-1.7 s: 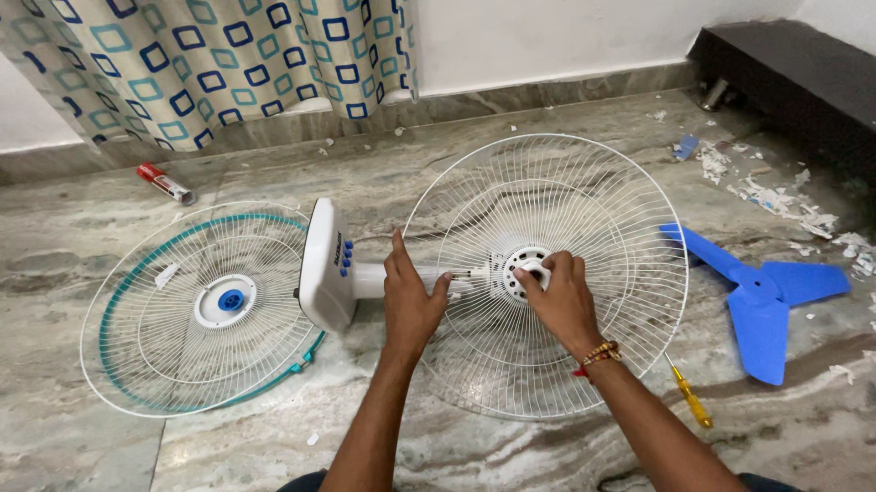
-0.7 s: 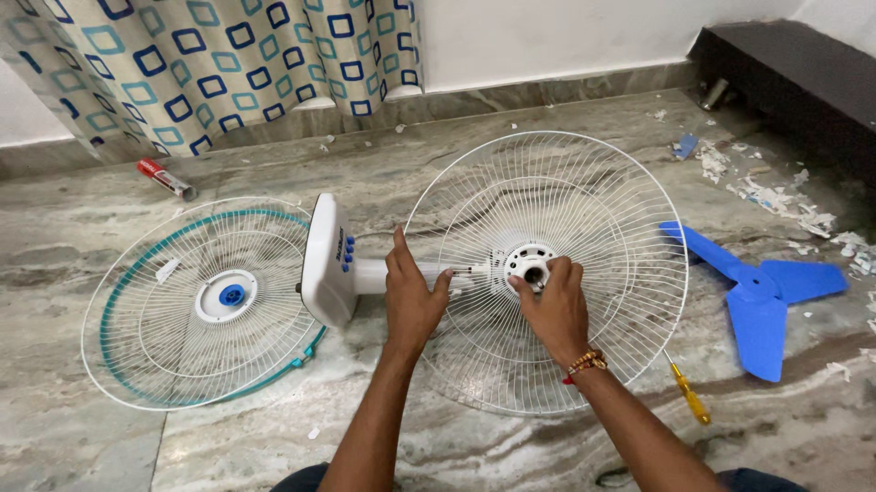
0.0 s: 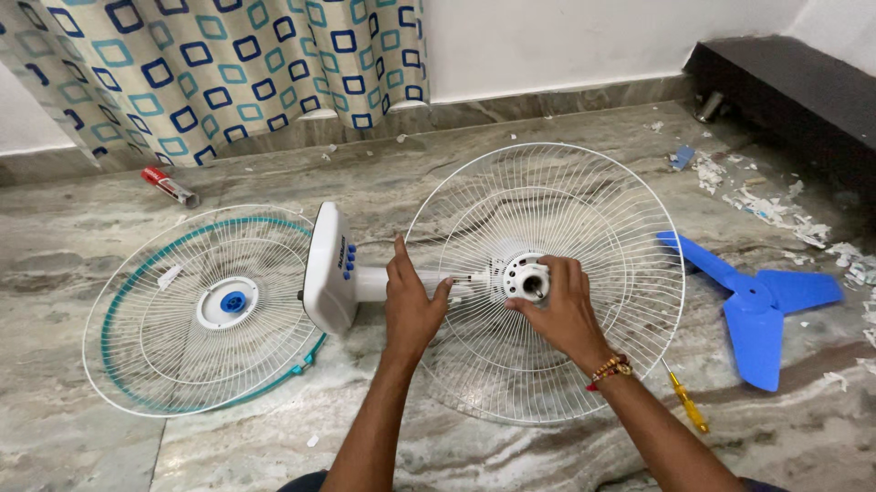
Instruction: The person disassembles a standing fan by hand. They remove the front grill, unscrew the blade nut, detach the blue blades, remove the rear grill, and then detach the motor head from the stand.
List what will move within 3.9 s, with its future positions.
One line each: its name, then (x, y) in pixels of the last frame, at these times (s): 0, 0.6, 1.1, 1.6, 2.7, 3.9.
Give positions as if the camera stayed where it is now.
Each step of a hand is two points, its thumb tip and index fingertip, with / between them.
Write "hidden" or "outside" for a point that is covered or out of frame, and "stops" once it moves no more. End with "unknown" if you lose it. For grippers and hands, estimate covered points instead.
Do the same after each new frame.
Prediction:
left hand: (452, 281)/(395, 235) (449, 279)/(393, 236) (415, 274)/(398, 240) (416, 278)/(396, 243) (406, 287)/(398, 246) (407, 283)/(400, 248)
right hand: (509, 307)/(543, 265) (536, 298)/(519, 268) (525, 295)/(553, 267) (545, 308)/(517, 276) (518, 300)/(551, 265) (511, 291)/(553, 274)

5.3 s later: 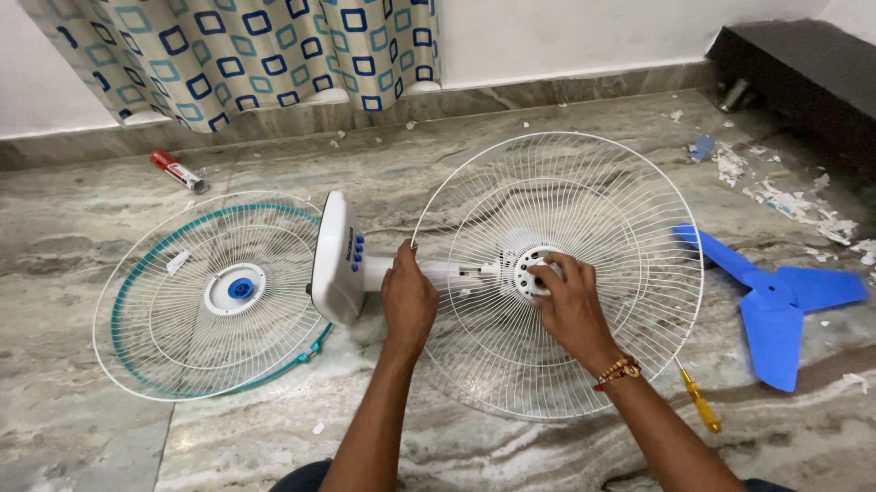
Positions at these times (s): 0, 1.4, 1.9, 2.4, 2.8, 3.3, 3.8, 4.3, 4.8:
white plastic lock nut: (546, 276) (549, 279) (544, 296) (542, 302) (553, 318) (599, 314) (599, 309) (561, 321) (548, 323)
all-white wire fan grill: (553, 273) (556, 273) (561, 292) (559, 298) stops
left hand: (414, 276)/(408, 240) (419, 284)/(410, 241) (423, 292)/(417, 246) (421, 289)/(419, 245) (423, 287)/(420, 245) (425, 285)/(414, 248) (466, 304)/(445, 262) (541, 336)/(529, 298) (539, 334)/(530, 321)
right hand: (536, 300)/(531, 272) (523, 284)/(567, 270) (559, 324)/(524, 287) (563, 326)/(534, 298) (554, 345)/(557, 297) (583, 339)/(607, 296) (581, 329)/(619, 278) (558, 346)/(560, 305) (560, 348)/(549, 310)

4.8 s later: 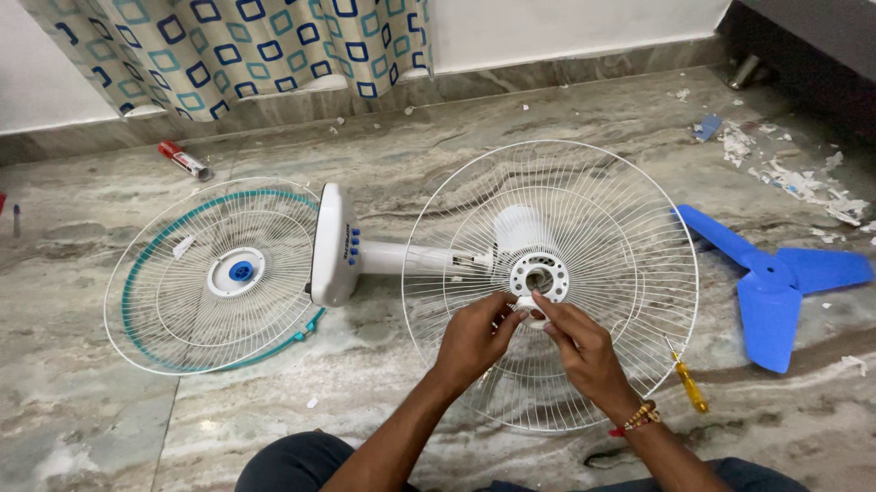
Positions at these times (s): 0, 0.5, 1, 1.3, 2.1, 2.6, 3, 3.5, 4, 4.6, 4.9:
white plastic lock nut: (531, 303) (595, 279) (746, 245) (791, 256) (786, 268) (774, 263) (764, 259) (771, 267) stops
left hand: (525, 315)/(517, 302) (486, 283)/(478, 249) (486, 302)/(468, 251) (496, 306)/(486, 252) (516, 318)/(501, 257) (517, 317)/(502, 257) (520, 316)/(506, 254) (515, 321)/(501, 259) (501, 318)/(504, 265) (499, 314)/(497, 262) (498, 315)/(492, 262)
right hand: (546, 329)/(534, 291) (599, 300)/(604, 278) (735, 268)/(754, 259) (770, 278)/(792, 268) (794, 283)/(791, 276) (757, 287)/(772, 268) (735, 263)/(763, 245) (656, 282)/(675, 253) (529, 364)/(547, 292) (536, 349)/(540, 287) (535, 349)/(543, 288)

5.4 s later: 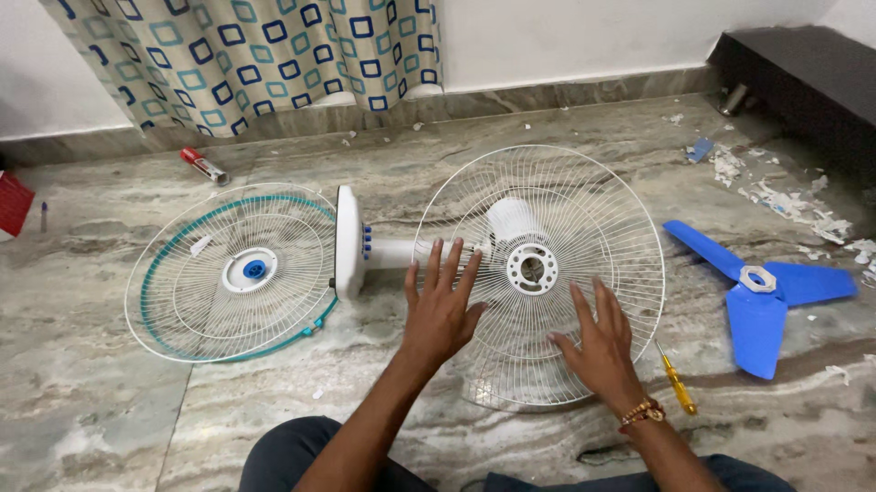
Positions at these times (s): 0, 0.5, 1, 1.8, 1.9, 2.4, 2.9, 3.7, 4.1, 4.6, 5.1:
all-white wire fan grill: (535, 271) (541, 271) (543, 272) (541, 285) (542, 284) (544, 277) (540, 267) (540, 251) (529, 237) (516, 236) (526, 243)
left hand: (484, 305)/(477, 253) (450, 281)/(418, 230) (434, 271)/(420, 243) (426, 280)/(422, 251) (427, 278)/(422, 249) (421, 262)/(417, 244) (410, 263)/(407, 249) (410, 265)/(409, 254) (413, 270)/(405, 259) (419, 274)/(404, 261) (428, 276)/(412, 263)
right hand: (551, 335)/(574, 283) (619, 304)/(657, 262) (639, 304)/(664, 288) (643, 317)/(661, 301) (644, 314)/(665, 296) (664, 300)/(677, 285) (686, 292)/(682, 278) (699, 284)/(663, 277) (715, 287)/(683, 287) (698, 295)/(682, 293) (632, 306)/(628, 315)

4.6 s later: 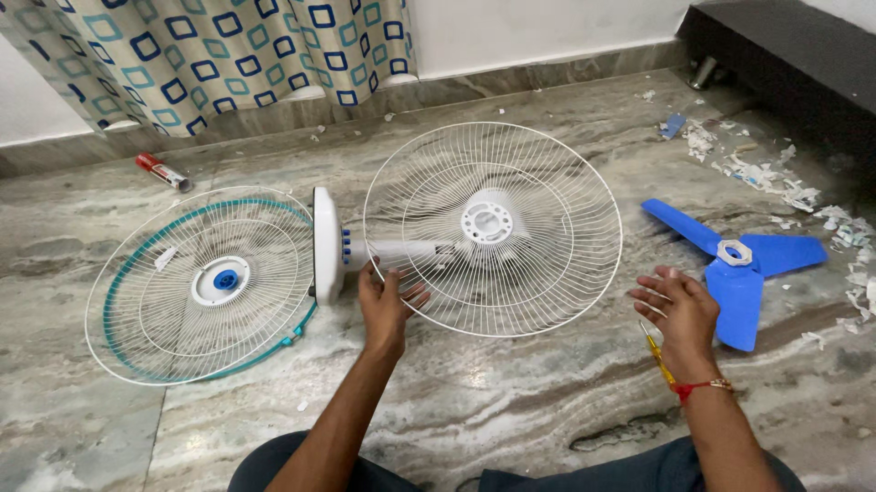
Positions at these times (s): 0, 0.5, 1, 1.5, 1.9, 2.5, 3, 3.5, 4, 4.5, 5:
all-white wire fan grill: (490, 225) (499, 231) (503, 229) (509, 227) (522, 195) (470, 149) (334, 134) (128, 181) (122, 215) (108, 230) outside
left hand: (394, 271)/(377, 259) (403, 272)/(387, 260) (420, 271)/(396, 259) (428, 274)/(394, 260) (414, 273)/(411, 263) (367, 280)/(361, 256) (252, 296)/(249, 274) (86, 346)/(94, 331) (67, 361)/(94, 357) (54, 370)/(64, 357) outside
right hand: (671, 272)/(656, 271) (609, 288)/(606, 296) (601, 286)/(597, 279) (607, 289)/(593, 295) (628, 282)/(615, 267) (673, 276)/(616, 273) (645, 284)/(597, 283) (588, 286)/(571, 284) (295, 343)/(282, 320) (229, 290)/(231, 262) (195, 312)/(184, 289)

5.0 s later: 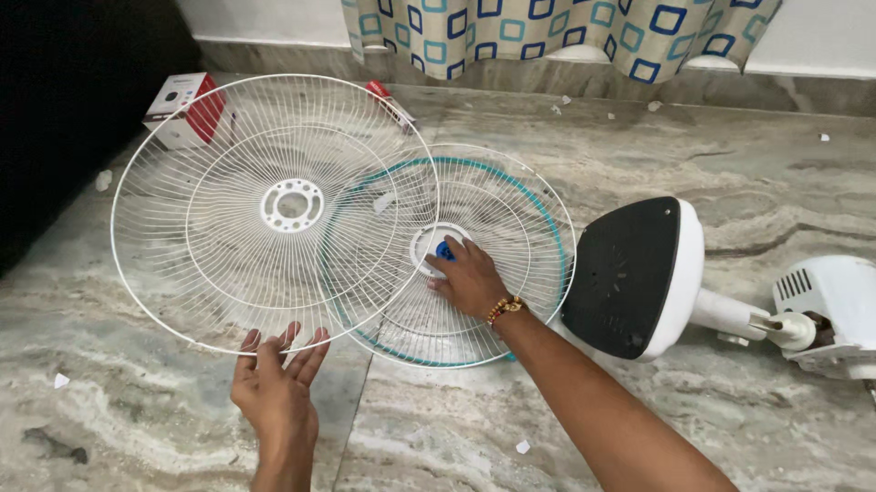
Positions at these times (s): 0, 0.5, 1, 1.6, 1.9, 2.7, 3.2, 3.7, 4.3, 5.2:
all-white wire fan grill: (285, 209) (279, 225) (308, 235) (422, 214) (425, 221) (440, 244) stops
small blue blade cap: (446, 250) (478, 229) (528, 197) (623, 291) (654, 288) (729, 305) (799, 334) outside outside outside
left hand: (275, 341)/(260, 332) (266, 354)/(258, 342) (277, 361)/(267, 349) (378, 316)/(372, 304) (381, 319)/(378, 313) (354, 339)/(364, 359) (438, 306)/(418, 287) (785, 307)/(736, 261) (866, 340)/(829, 288) (834, 348)/(803, 309)
right hand: (433, 289)/(428, 259) (464, 254)/(450, 232) (517, 255)/(512, 206) (626, 417)/(619, 341) (659, 413)/(660, 335) (748, 429)/(761, 351) (832, 458)/(856, 377) outside outside outside

